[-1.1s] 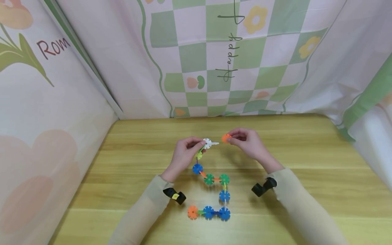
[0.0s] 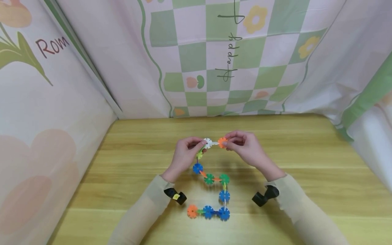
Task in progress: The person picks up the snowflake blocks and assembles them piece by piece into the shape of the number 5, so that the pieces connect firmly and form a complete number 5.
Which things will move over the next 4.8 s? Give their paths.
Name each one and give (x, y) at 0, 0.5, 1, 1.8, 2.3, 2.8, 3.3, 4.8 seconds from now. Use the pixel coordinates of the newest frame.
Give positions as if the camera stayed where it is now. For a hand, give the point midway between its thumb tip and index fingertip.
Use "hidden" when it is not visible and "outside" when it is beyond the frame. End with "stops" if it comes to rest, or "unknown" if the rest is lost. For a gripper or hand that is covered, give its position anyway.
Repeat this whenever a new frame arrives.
multicolored snowflake block number 5: (210, 179) (210, 179) (210, 179) (209, 179) (210, 179) (208, 174) (207, 173) (210, 169)
right hand: (232, 141) (232, 141) (232, 142) (231, 142) (232, 139) (237, 145) (221, 193) (232, 183)

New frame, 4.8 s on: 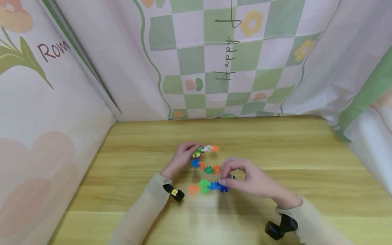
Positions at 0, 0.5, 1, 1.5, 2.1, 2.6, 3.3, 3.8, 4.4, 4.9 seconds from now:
multicolored snowflake block number 5: (209, 170) (213, 161) (212, 160) (211, 160) (209, 153) (211, 151) (213, 151) (212, 151) (215, 155) (213, 156)
orange snowflake block: (215, 148) (217, 159) (219, 170) (222, 175) (214, 179) (201, 174) (199, 171) (203, 180) (200, 190) (202, 193)
left hand: (210, 146) (212, 152) (211, 155) (204, 151) (205, 145) (204, 141) (202, 140) (198, 129) (208, 126) (207, 131)
right hand: (230, 183) (231, 149) (228, 140) (227, 139) (222, 136) (216, 139) (233, 151) (235, 157) (237, 168) (235, 166)

